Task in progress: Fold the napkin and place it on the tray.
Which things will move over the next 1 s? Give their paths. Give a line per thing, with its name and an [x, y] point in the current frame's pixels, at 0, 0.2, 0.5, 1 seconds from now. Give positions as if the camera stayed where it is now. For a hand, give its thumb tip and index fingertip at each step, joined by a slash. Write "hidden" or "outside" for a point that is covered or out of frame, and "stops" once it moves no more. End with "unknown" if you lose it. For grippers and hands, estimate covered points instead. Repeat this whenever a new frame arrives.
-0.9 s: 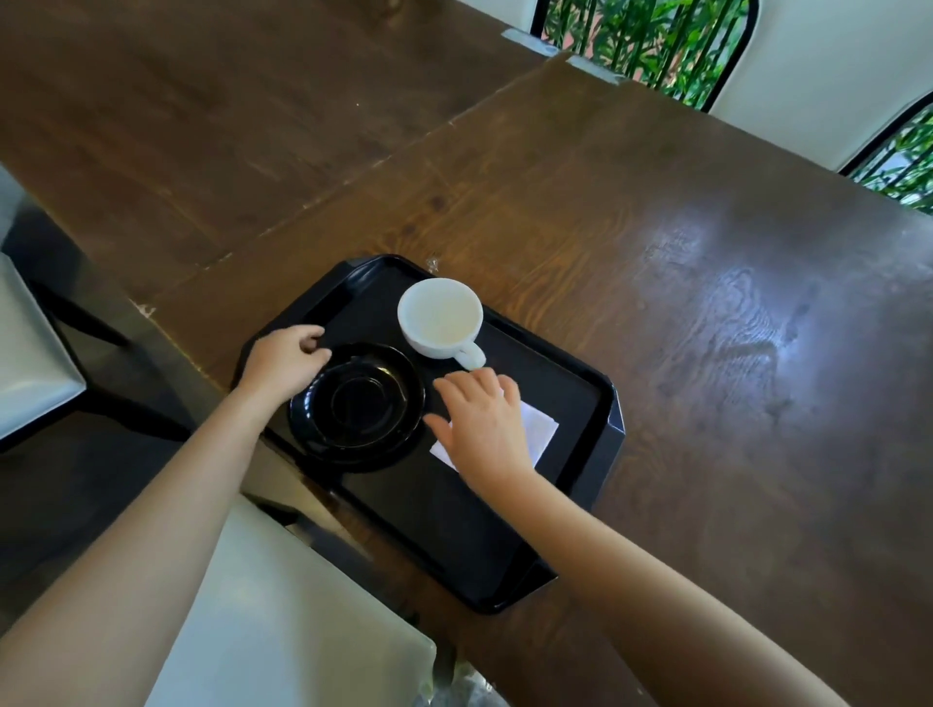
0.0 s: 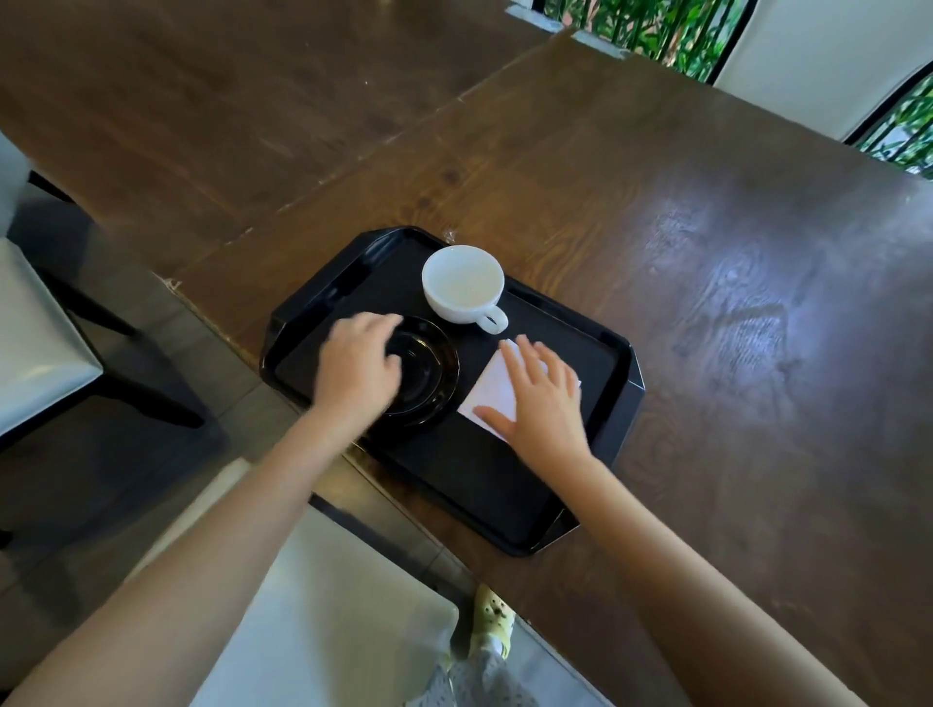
left hand: [389, 352]/[391, 311] [488, 428]/[505, 382] [487, 445]/[509, 398] [490, 449]/[515, 407]
right hand: [475, 401]/[506, 337] [503, 431]/[544, 361] [503, 434]/[546, 367] [515, 432]/[546, 369]

